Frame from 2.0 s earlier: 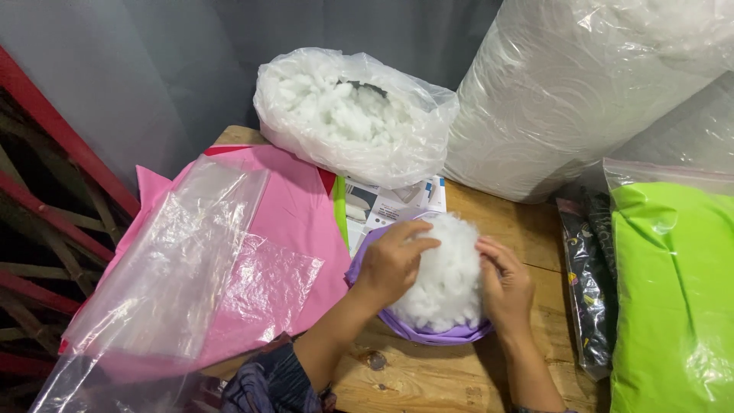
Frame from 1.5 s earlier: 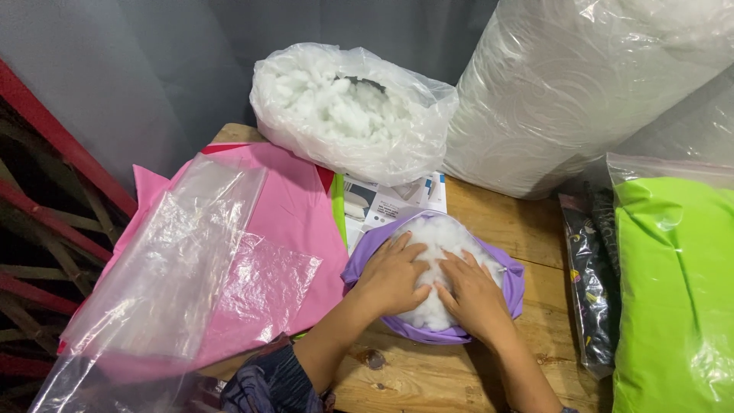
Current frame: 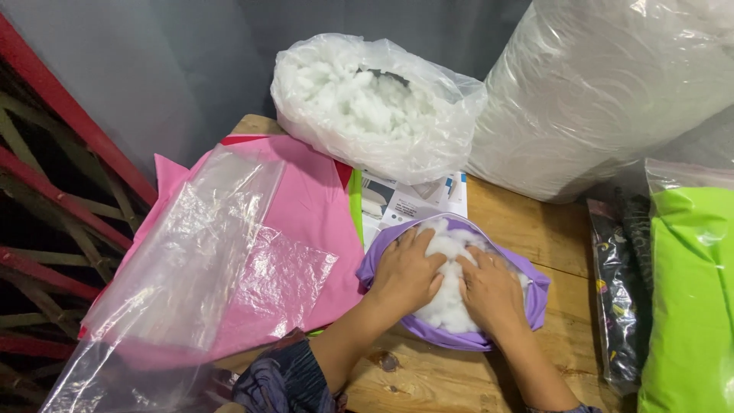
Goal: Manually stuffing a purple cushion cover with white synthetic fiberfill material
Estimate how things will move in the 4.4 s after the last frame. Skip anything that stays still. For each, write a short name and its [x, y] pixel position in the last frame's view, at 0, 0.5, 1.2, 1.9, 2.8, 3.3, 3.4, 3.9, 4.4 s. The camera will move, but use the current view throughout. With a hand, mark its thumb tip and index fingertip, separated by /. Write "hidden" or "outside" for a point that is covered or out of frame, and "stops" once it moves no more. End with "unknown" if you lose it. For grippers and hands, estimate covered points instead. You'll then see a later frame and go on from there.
clump of white fiberfill: hidden hidden hidden hidden [353, 95] [411, 72] [430, 89] [486, 194] [526, 236]
left hand: [439, 275]/[441, 260] [455, 283]/[456, 252] [442, 284]/[442, 251] [431, 229]/[435, 198] [347, 112]/[344, 98] [399, 75]/[406, 65] [424, 91]/[430, 80] [478, 184]/[479, 172] [468, 227]/[478, 207]
right hand: [460, 282]/[457, 261] [464, 283]/[457, 255] [446, 282]/[450, 252] [453, 237]/[454, 198] [359, 112]/[357, 95] [427, 86]/[423, 71] [445, 106]/[444, 88] [489, 200]/[500, 181] [520, 223]/[535, 223]

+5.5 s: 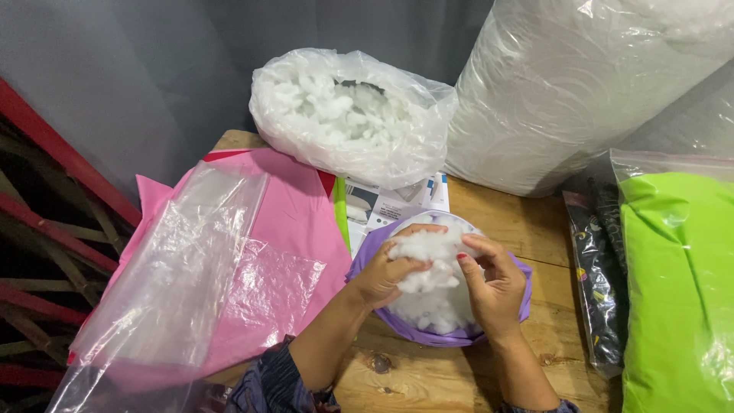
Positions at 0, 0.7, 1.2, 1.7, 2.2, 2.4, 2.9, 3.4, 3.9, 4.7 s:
clump of white fiberfill: [427, 257] [416, 253] [407, 246] [425, 262] [418, 253] [413, 264] [418, 264] [391, 248] [398, 244] [417, 247]
left hand: [434, 262]/[440, 224] [411, 257]/[428, 215] [406, 252]/[422, 211] [418, 282]/[441, 229] [421, 269]/[436, 241] [416, 277]/[428, 260] [416, 285]/[427, 277] [395, 260]/[399, 249] [404, 253]/[407, 229] [432, 263]/[433, 243]
right hand: [462, 256]/[470, 240] [482, 245]/[487, 235] [449, 283]/[433, 274] [453, 260]/[454, 245] [494, 249]/[499, 242] [473, 253]/[467, 241] [453, 263]/[451, 254] [537, 240]/[542, 234] [409, 290]/[414, 262] [449, 270]/[446, 263]

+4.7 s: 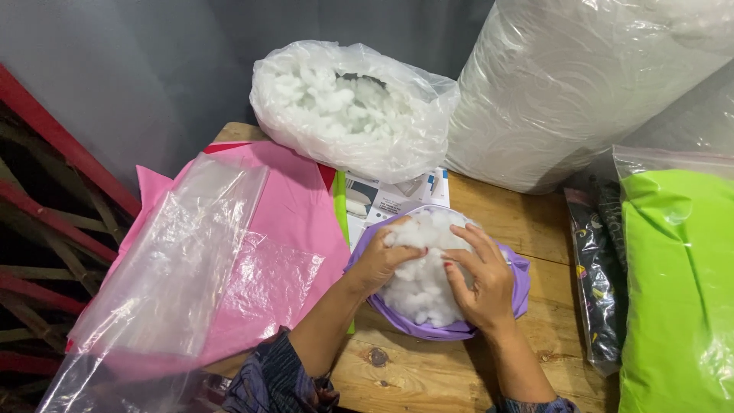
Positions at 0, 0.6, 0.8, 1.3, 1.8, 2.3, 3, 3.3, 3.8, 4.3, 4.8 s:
clump of white fiberfill: [415, 241] [421, 248] [416, 248] [420, 250] [415, 242] [405, 241] [407, 252] [380, 223] [387, 226] [388, 223] [398, 228]
left hand: [430, 257]/[431, 237] [431, 273]/[440, 233] [425, 270]/[438, 232] [422, 263]/[440, 223] [421, 247]/[426, 232] [424, 245]/[424, 242] [417, 256]/[414, 261] [378, 220]/[384, 221] [385, 220]/[390, 213] [393, 220]/[399, 203] [402, 227]/[405, 204]
right hand: [447, 264]/[444, 257] [459, 250]/[460, 246] [484, 244]/[489, 238] [437, 262]/[437, 254] [475, 247]/[475, 247] [495, 239]/[501, 234] [474, 248]/[480, 235] [462, 251]/[462, 232] [410, 289]/[404, 270] [416, 271]/[418, 249] [391, 273]/[408, 260]

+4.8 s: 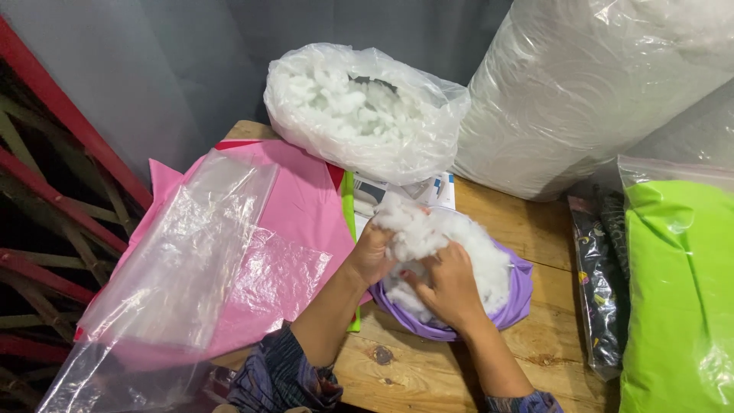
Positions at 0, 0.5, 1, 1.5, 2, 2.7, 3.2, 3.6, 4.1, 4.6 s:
clump of white fiberfill: [409, 227] [437, 251] [444, 251] [456, 261] [424, 236] [401, 218] [414, 230] [439, 253] [449, 259] [446, 262]
left hand: [414, 227]/[417, 204] [432, 274]/[447, 232] [430, 272]/[454, 223] [433, 272]/[470, 250] [425, 248]/[436, 226] [398, 229]/[395, 217] [413, 241]/[419, 224] [435, 264]/[450, 250] [440, 279]/[450, 264] [454, 287]/[451, 265]
right hand: [399, 272]/[416, 260] [428, 274]/[452, 244] [478, 261]/[483, 240] [478, 247]/[480, 242] [528, 243]/[524, 238] [453, 287]/[435, 275] [465, 266]/[459, 241] [446, 271]/[457, 243] [456, 283]/[470, 247] [464, 258]/[469, 248]

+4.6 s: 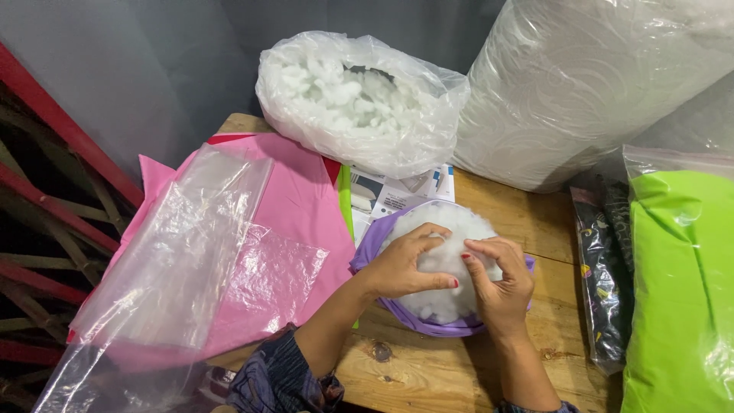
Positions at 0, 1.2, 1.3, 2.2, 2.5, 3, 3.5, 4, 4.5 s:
clump of white fiberfill: [445, 258] [414, 218] [414, 218] [464, 247] [462, 250] [412, 216] [422, 243] [425, 241] [439, 230]
left hand: [453, 284]/[450, 261] [409, 222]/[403, 191] [411, 228]/[406, 186] [464, 270]/[454, 237] [458, 266]/[450, 252] [422, 226]/[420, 222] [418, 269]/[417, 251] [434, 253]/[423, 242] [459, 246]/[444, 245]
right hand: [463, 254]/[468, 244] [451, 261]/[452, 237] [463, 266]/[464, 237] [497, 243]/[506, 236] [477, 250]/[487, 239] [534, 234]/[551, 227] [429, 281]/[431, 253] [448, 275]/[469, 241] [438, 269]/[447, 246]

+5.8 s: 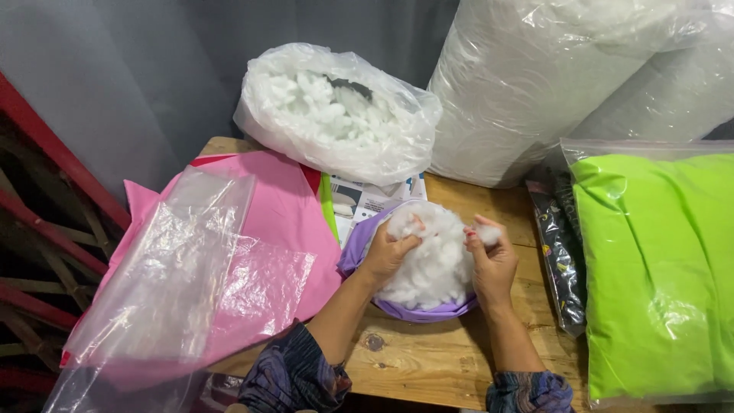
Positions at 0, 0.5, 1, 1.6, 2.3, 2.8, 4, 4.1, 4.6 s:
clump of white fiberfill: [407, 226] [408, 221] [381, 204] [399, 215] [407, 225] [408, 229] [415, 239] [398, 230] [400, 230]
left hand: [424, 243]/[423, 229] [424, 238]/[415, 227] [389, 218]/[379, 207] [406, 232]/[403, 215] [414, 238]/[410, 219] [415, 244]/[417, 214] [424, 238]/[422, 225] [418, 236]/[416, 225] [418, 232]/[413, 216]
right hand: [469, 231]/[477, 216] [440, 220]/[439, 211] [459, 221]/[453, 198] [382, 276]/[396, 265] [423, 248]/[427, 224] [439, 241]/[447, 212] [438, 243]/[440, 229] [449, 235]/[452, 224] [460, 232]/[468, 218]

